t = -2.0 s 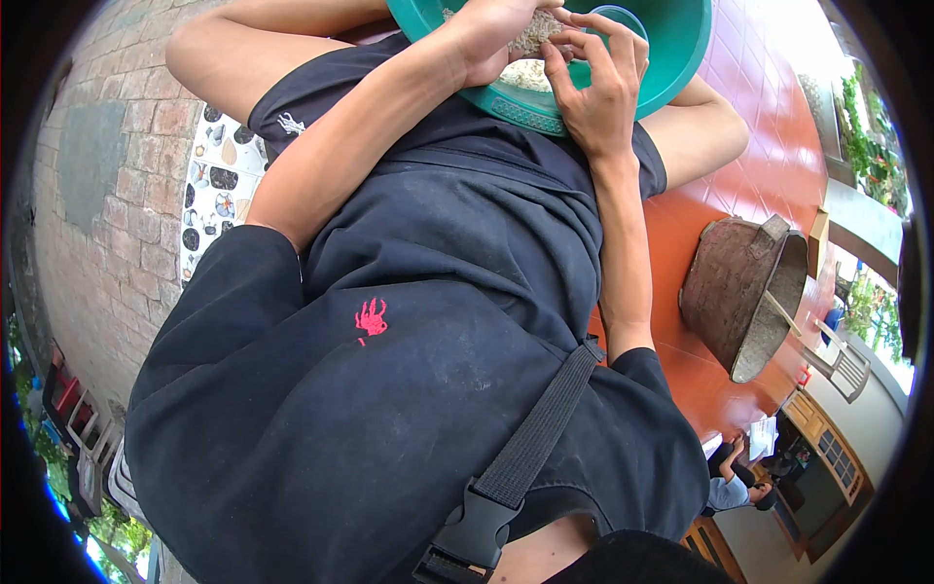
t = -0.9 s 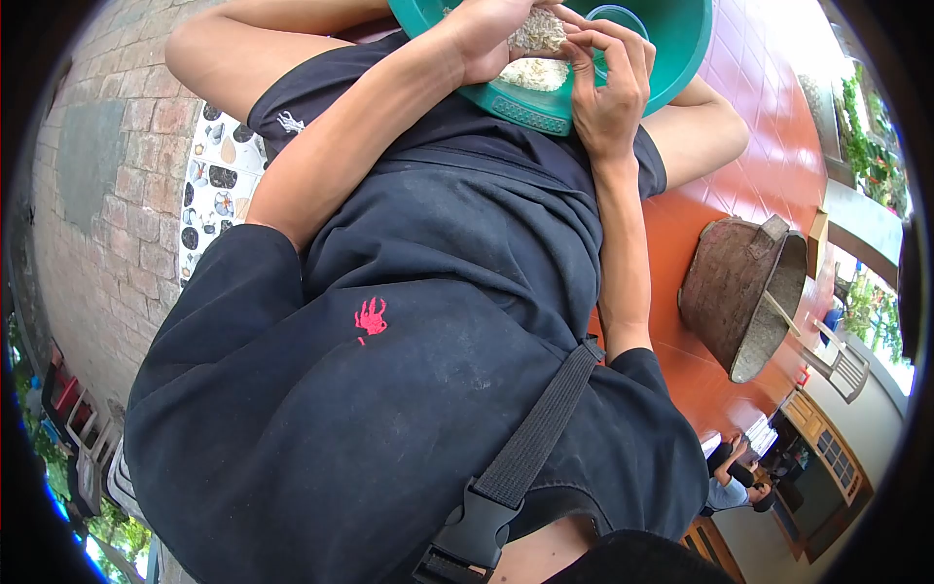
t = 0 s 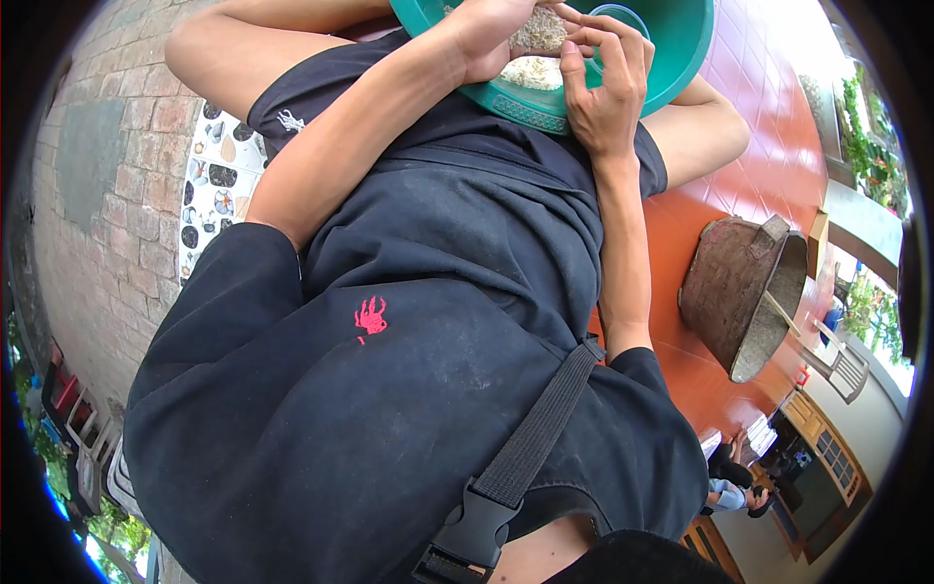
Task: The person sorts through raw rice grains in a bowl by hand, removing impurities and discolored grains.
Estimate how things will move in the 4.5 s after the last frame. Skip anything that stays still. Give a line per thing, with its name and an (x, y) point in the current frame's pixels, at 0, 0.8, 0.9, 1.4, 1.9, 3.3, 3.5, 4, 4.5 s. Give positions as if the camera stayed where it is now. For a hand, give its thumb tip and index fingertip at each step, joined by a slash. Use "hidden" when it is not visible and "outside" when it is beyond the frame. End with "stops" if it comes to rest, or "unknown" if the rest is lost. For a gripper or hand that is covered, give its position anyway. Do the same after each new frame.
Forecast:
handful of raw rice grains: (539, 29) (540, 30) (539, 30) (539, 36) (544, 36) (546, 47) (544, 48) (546, 49) (547, 42)
left hand: outside/(573, 11) outside/(575, 13) outside/(574, 12) outside/(575, 15) outside/(582, 22) (572, 11)/(584, 35) (572, 11)/(583, 33) (573, 14)/(587, 37) (565, 5)/(589, 37)
right hand: (565, 42)/(570, 36) (561, 47)/(570, 31) (556, 47)/(566, 32) (558, 41)/(564, 34) (591, 33)/(592, 34) (575, 34)/(581, 28) (567, 36)/(574, 27) (572, 34)/(582, 29) (640, 40)/(639, 41)

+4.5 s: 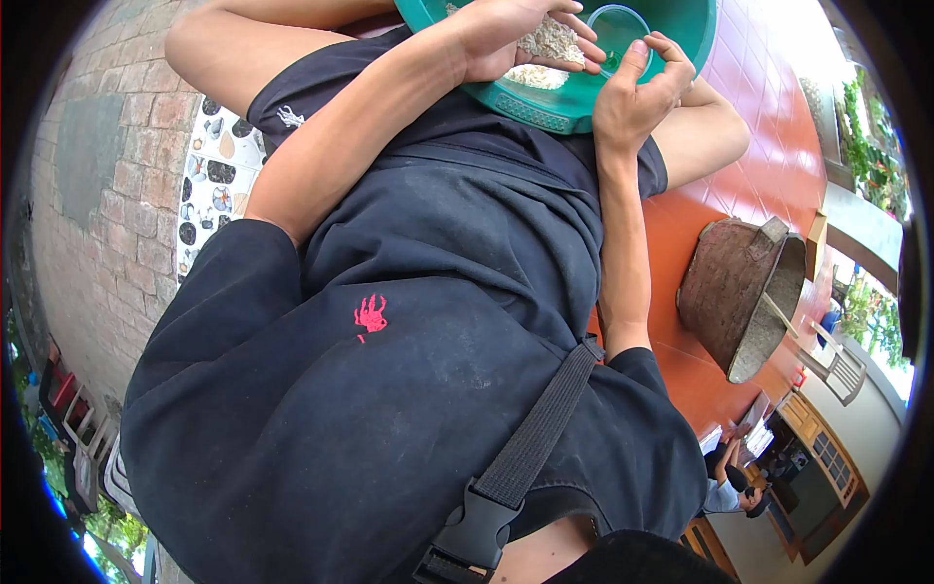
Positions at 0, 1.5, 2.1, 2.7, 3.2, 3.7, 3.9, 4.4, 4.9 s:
right hand: (644, 41)/(642, 42) (603, 36)/(594, 35) (600, 38)/(587, 31) (647, 39)/(640, 39) (659, 45)/(652, 38) (667, 52)/(656, 42) (670, 54)/(659, 42) (637, 37)/(635, 22) (562, 44)/(572, 30)

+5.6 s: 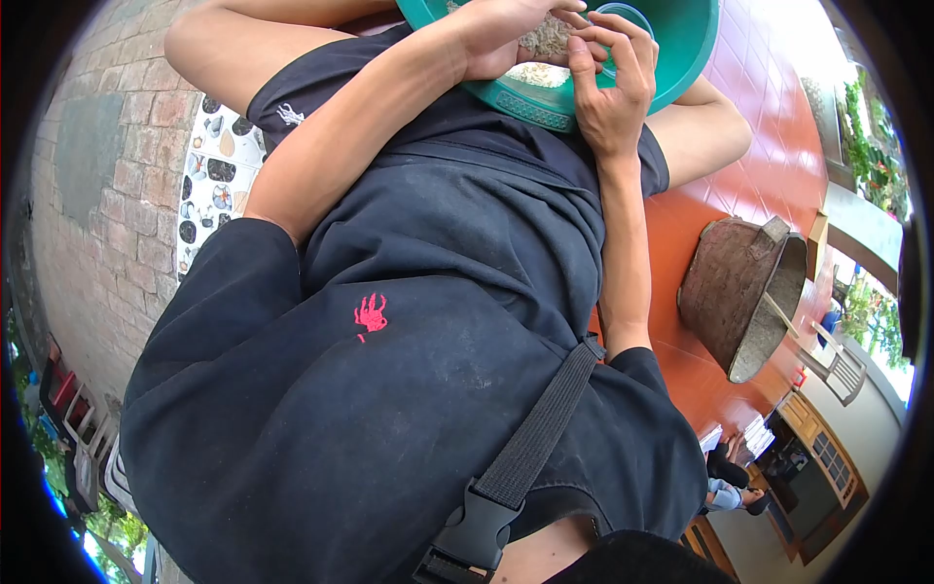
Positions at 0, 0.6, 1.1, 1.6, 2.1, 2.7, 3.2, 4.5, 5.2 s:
right hand: (569, 39)/(580, 29) (652, 43)/(650, 44) (561, 41)/(568, 28) (563, 40)/(570, 32) (642, 46)/(650, 44) (572, 48)/(575, 25) (569, 45)/(576, 33) (561, 42)/(574, 29) (570, 39)/(580, 30)

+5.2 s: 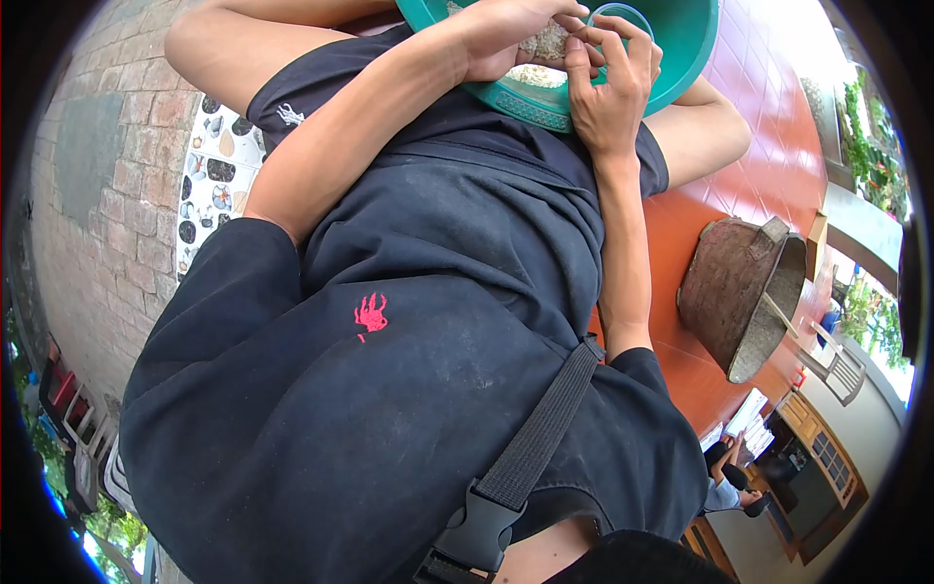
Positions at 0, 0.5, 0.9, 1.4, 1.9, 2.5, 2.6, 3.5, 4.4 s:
right hand: (569, 40)/(580, 31) (641, 50)/(661, 42) (573, 43)/(579, 22) (564, 41)/(574, 29) (571, 40)/(580, 35) (618, 43)/(609, 41) (594, 43)/(595, 38) (557, 48)/(564, 35) (576, 39)/(585, 36)

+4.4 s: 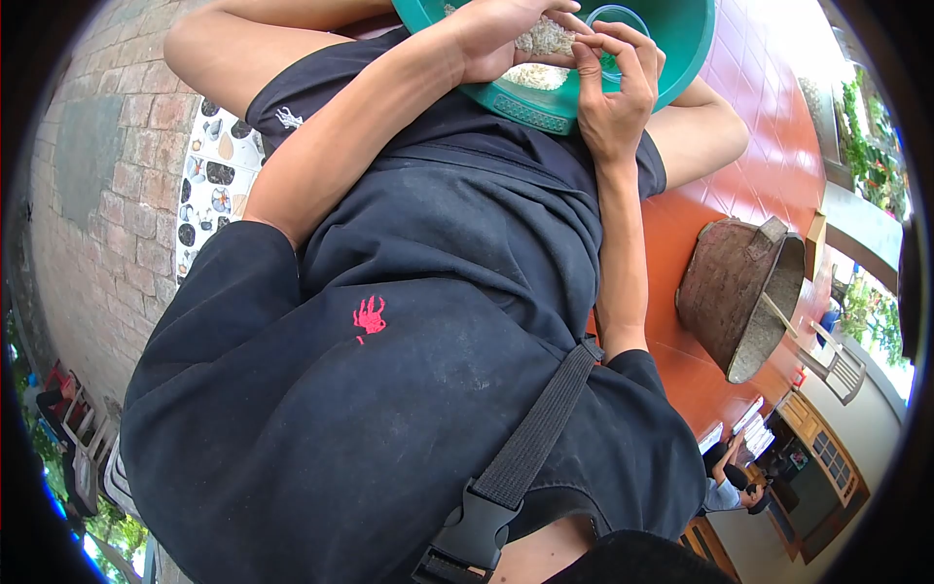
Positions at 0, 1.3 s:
right hand: (572, 41)/(582, 38) (618, 42)/(628, 41)

